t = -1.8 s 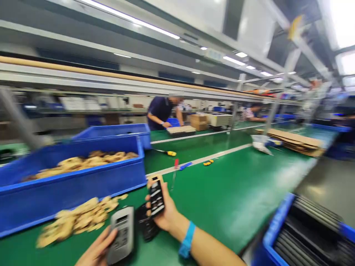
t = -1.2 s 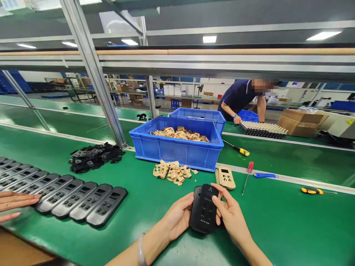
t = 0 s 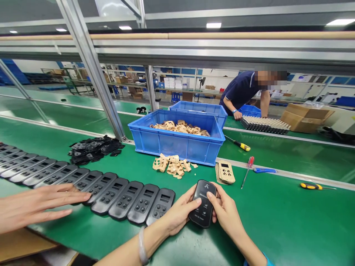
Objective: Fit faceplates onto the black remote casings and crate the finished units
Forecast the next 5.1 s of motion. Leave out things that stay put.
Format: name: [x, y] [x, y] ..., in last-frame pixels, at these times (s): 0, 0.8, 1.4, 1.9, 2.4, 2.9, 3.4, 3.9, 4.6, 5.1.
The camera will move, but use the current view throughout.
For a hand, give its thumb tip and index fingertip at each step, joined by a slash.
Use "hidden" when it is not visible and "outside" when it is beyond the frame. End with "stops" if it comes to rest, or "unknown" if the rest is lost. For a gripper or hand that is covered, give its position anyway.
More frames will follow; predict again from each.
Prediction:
black remote casing: [201, 205] [221, 198] [219, 207] stops
black faceplate: [203, 202] [220, 194] [217, 197] stops
black remote casing: [161, 207] [161, 207] [161, 207] [161, 207] [161, 207] [161, 207] [161, 207] [161, 207] [191, 215] [206, 192]
black faceplate: [225, 171] [225, 171] [225, 171] [227, 173] [226, 173] [210, 191] [204, 215] [238, 194] [246, 191] [237, 200]
left hand: [203, 201]/[205, 185] [211, 213]/[209, 186] [207, 226]/[210, 187] [207, 219]/[209, 186] [195, 184]/[198, 177] [197, 189]/[195, 191] [198, 208]/[194, 211] [196, 197]/[194, 202] [188, 242]/[199, 184] [203, 191]/[198, 169]
right hand: [208, 192]/[207, 184] [221, 181]/[219, 176] [226, 180]/[222, 173] [232, 178]/[226, 174] [232, 179]/[226, 174] [223, 184]/[221, 173] [202, 230]/[201, 194] [244, 190]/[235, 176] [255, 178]/[235, 171] [238, 182]/[221, 177]

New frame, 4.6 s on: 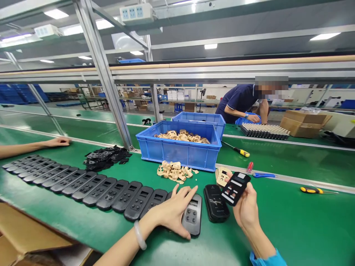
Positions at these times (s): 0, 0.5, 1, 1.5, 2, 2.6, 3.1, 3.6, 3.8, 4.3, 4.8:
black remote casing: [192, 215] [204, 191] [200, 192] [195, 189] [193, 185] [198, 196] [199, 198] [200, 199] [202, 200] [204, 198] [206, 197]
black faceplate: [235, 188] [227, 196] [230, 190] [233, 188] [230, 189] [202, 199] [202, 200] [202, 200] [204, 201] [205, 198] [207, 196]
left hand: [190, 241]/[198, 187] [202, 192]/[198, 173] [200, 194]/[201, 182] [195, 203]/[207, 192] [197, 187]/[197, 176] [200, 190]/[207, 188] [200, 191]/[207, 188] [204, 198]/[207, 186] [203, 196]/[207, 185] [206, 201]/[207, 187] [210, 204]/[209, 190]
right hand: [247, 179]/[231, 174] [233, 183]/[217, 180] [240, 180]/[227, 173] [241, 178]/[230, 170] [231, 183]/[227, 171] [210, 193]/[209, 184] [210, 195]/[208, 184] [210, 195]/[210, 182] [210, 194]/[209, 187] [212, 192]/[212, 186] [214, 191]/[215, 184]

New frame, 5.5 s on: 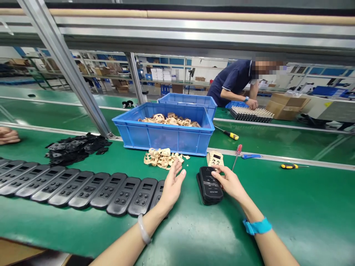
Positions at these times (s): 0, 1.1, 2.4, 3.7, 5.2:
black remote casing: [159, 196] [159, 196] [168, 199] [200, 185] [201, 184]
black faceplate: [216, 159] [201, 177] [236, 167] [203, 184] [201, 184]
left hand: [184, 169]/[179, 158] [191, 176]/[185, 182] [176, 214]/[173, 191] [197, 179]/[203, 172] [210, 199]/[200, 165]
right hand: [214, 169]/[212, 167] [214, 175]/[220, 158] [252, 163]/[232, 157] [212, 175]/[210, 164] [209, 179]/[208, 167]

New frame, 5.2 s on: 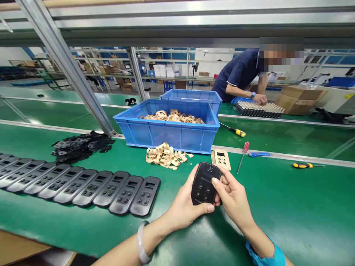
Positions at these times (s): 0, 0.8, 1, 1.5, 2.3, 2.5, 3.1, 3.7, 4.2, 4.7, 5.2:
black remote casing: [205, 186] [215, 178] stops
black faceplate: [206, 185] [215, 175] stops
black remote casing: [145, 196] [145, 196] [145, 196] [145, 196] [145, 196] [145, 196] [145, 196] [149, 198] [163, 211] [170, 222] [176, 227]
black faceplate: [221, 159] [221, 159] [221, 159] [222, 157] [210, 187] [201, 199] [241, 169] [255, 167] [204, 226] [203, 216] [180, 232]
left hand: [216, 203]/[205, 165] [202, 177]/[198, 167] [198, 172]/[194, 165] [198, 172]/[194, 162] [198, 180]/[190, 184] [196, 185]/[190, 190] [198, 178]/[193, 182] [161, 179]/[157, 171] [166, 227]/[152, 193] [167, 226]/[169, 208] [167, 227]/[171, 215]
right hand: [214, 179]/[213, 167] [224, 165]/[222, 157] [222, 169]/[218, 161] [227, 164]/[220, 162] [208, 196]/[209, 167] [197, 213]/[196, 180] [248, 174]/[228, 158] [277, 161]/[251, 152] [215, 207]/[189, 194] [216, 193]/[192, 181] [187, 216]/[183, 193]

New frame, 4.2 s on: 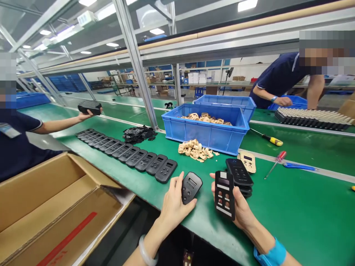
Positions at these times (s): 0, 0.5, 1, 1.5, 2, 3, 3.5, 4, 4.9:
black remote casing: [190, 188] [196, 194] [201, 198] [193, 188] [189, 193] [200, 202] [200, 204] [203, 205] [204, 204]
black faceplate: [224, 195] [224, 192] [205, 197] [214, 191] [213, 192] [211, 194] [210, 196] [204, 203] [204, 202]
left hand: [192, 198]/[184, 171] [195, 192]/[196, 184] [195, 192]/[198, 188] [191, 196]/[193, 187] [186, 187]/[187, 185] [194, 222]/[201, 189] [194, 229]/[201, 190] [195, 230]/[200, 190] [196, 201]/[199, 187]
right hand: [235, 186]/[214, 176] [237, 178]/[217, 169] [210, 190]/[209, 175] [218, 184]/[219, 170] [218, 185]/[218, 170] [217, 186]/[215, 172] [216, 188]/[214, 173] [210, 196]/[206, 179] [209, 195]/[205, 180]

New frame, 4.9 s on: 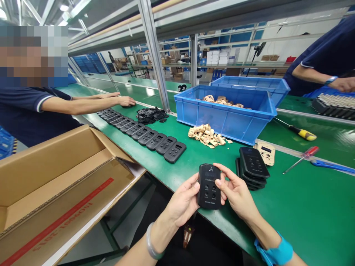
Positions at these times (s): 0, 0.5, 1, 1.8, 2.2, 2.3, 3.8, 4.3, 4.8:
black remote casing: [209, 187] [210, 187] [210, 187] [210, 187] [210, 186] [212, 189] [228, 171] hidden hidden
black faceplate: [210, 185] [210, 186] [210, 186] [210, 186] [210, 185] [212, 187] [228, 169] hidden hidden
stack of black remotes: hidden hidden hidden hidden hidden hidden [250, 162] [257, 167] [270, 197]
left hand: [201, 183]/[206, 170] [203, 181]/[208, 170] [208, 186]/[209, 169] [205, 184]/[203, 167] [205, 185]/[202, 167] [206, 185]/[205, 167] [216, 173]/[213, 158] [259, 155]/[253, 147] [273, 214]/[258, 165]
right hand: [216, 179]/[213, 165] [217, 179]/[216, 163] [216, 180]/[215, 164] [217, 181]/[215, 165] [218, 178]/[221, 159] [217, 179]/[219, 161] [238, 159]/[235, 148] [260, 157]/[248, 158] [253, 220]/[297, 184]

